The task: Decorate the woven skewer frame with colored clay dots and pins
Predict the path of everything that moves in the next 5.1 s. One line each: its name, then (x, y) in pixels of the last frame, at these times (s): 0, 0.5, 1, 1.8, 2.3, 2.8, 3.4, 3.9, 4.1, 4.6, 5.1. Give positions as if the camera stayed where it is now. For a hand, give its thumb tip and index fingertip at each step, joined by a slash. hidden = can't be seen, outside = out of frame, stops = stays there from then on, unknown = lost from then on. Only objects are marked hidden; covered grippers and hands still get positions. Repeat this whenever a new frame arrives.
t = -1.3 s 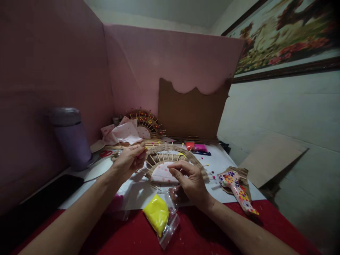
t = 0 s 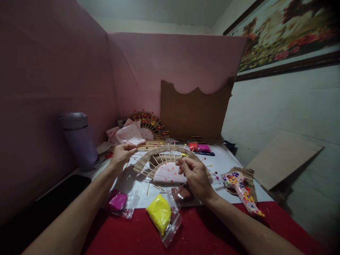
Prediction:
left hand: (141, 149)/(138, 148) (141, 151)/(140, 150) (142, 151)/(141, 151) (142, 152)/(141, 151) (136, 154)/(140, 152) (136, 154)/(141, 153) (136, 153)/(139, 152) (143, 148)/(142, 154) (144, 149)/(142, 154) (144, 149)/(142, 154) (127, 146)/(126, 142)
right hand: (179, 159)/(177, 169) (174, 165)/(173, 175) (174, 164)/(173, 174) (174, 165)/(173, 175) (174, 165)/(173, 175) (174, 165)/(172, 175) (174, 165)/(173, 175) (174, 165)/(173, 176) (174, 165)/(173, 175) (174, 165)/(173, 175) (177, 162)/(175, 171)

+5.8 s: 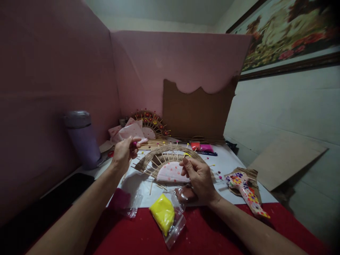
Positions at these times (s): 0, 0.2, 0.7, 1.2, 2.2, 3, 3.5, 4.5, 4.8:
left hand: (137, 137)/(141, 140) (140, 141)/(142, 140) (151, 144)/(149, 147) (133, 141)/(135, 137) (146, 149)/(147, 143) (136, 139)/(136, 140) (137, 141)/(139, 140) (177, 168)/(173, 166) (176, 166)/(173, 174)
right hand: (185, 159)/(180, 167) (184, 159)/(180, 168) (183, 160)/(185, 169) (166, 224)/(160, 202) (173, 178)/(171, 182) (179, 208)/(173, 191) (170, 189)/(165, 190) (173, 176)/(173, 173) (178, 172)/(175, 171)

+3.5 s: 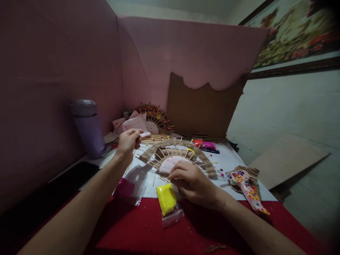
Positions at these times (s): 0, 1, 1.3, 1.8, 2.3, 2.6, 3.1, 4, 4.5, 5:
left hand: (143, 133)/(144, 133) (182, 161)/(177, 160) (181, 159)/(177, 167) (181, 161)/(176, 169) (177, 156)/(174, 163) (179, 158)/(177, 161) (179, 157)/(174, 159) (180, 161)/(178, 161) (181, 158)/(176, 163) (177, 154)/(173, 157)
right hand: (174, 181)/(169, 182) (178, 169)/(178, 166) (182, 165)/(179, 165) (182, 165)/(180, 165) (185, 159)/(185, 163) (184, 161)/(182, 161) stops

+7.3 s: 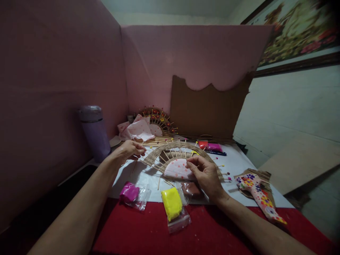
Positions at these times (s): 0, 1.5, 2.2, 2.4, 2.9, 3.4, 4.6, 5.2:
left hand: (146, 153)/(145, 151) (145, 153)/(146, 151) (144, 152)/(145, 150) (141, 154)/(144, 152) (141, 152)/(143, 150) (147, 137)/(142, 139) (185, 165)/(181, 172) (192, 169)/(184, 172)
right hand: (188, 162)/(187, 164) (188, 162)/(187, 164) (188, 163)/(187, 164) (188, 162)/(187, 164) (188, 162)/(187, 164) (190, 159)/(192, 161) (186, 166)/(187, 162) (182, 175)/(181, 166)

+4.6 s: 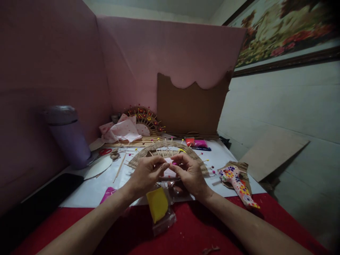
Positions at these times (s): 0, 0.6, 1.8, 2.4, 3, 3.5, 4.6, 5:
magenta clay in clear zip bag: (112, 196) (112, 196) (115, 204) (163, 167) (159, 172) (161, 173) stops
left hand: (170, 165)/(166, 173) (175, 169)/(168, 173) (119, 202)/(130, 182) (161, 167)/(162, 162) (161, 170)/(159, 171) (159, 169)/(158, 171) (159, 170)/(159, 172) (159, 172)/(160, 172)
right hand: (171, 165)/(172, 162) (168, 176)/(166, 166) (170, 169)/(171, 175) (173, 164)/(173, 177) (168, 169)/(168, 173) (168, 170)/(166, 175) (167, 172)/(167, 176) (167, 172)/(169, 179)

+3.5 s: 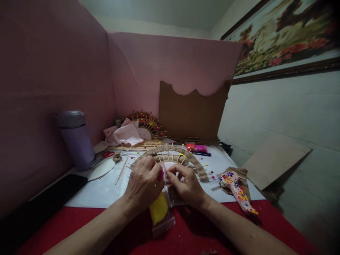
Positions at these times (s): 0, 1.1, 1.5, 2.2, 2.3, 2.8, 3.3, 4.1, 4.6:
magenta clay in clear zip bag: (162, 175) (163, 175) (163, 177) (163, 176) (163, 176) (163, 173) (161, 165) (169, 167) (169, 167)
left hand: (160, 172)/(159, 174) (160, 173)/(159, 175) (159, 175)/(160, 175) (160, 174)/(160, 174) (161, 174)/(160, 175) (163, 172)/(160, 174) (166, 178)/(168, 179) (167, 174)/(169, 172) (168, 173)/(169, 172)
right hand: (169, 173)/(166, 178) (167, 175)/(168, 179) (168, 175)/(169, 182) (168, 175)/(167, 180) (168, 174)/(167, 179) (169, 171)/(168, 178) (172, 167)/(172, 171) (169, 172)/(169, 178) (170, 172)/(168, 178)

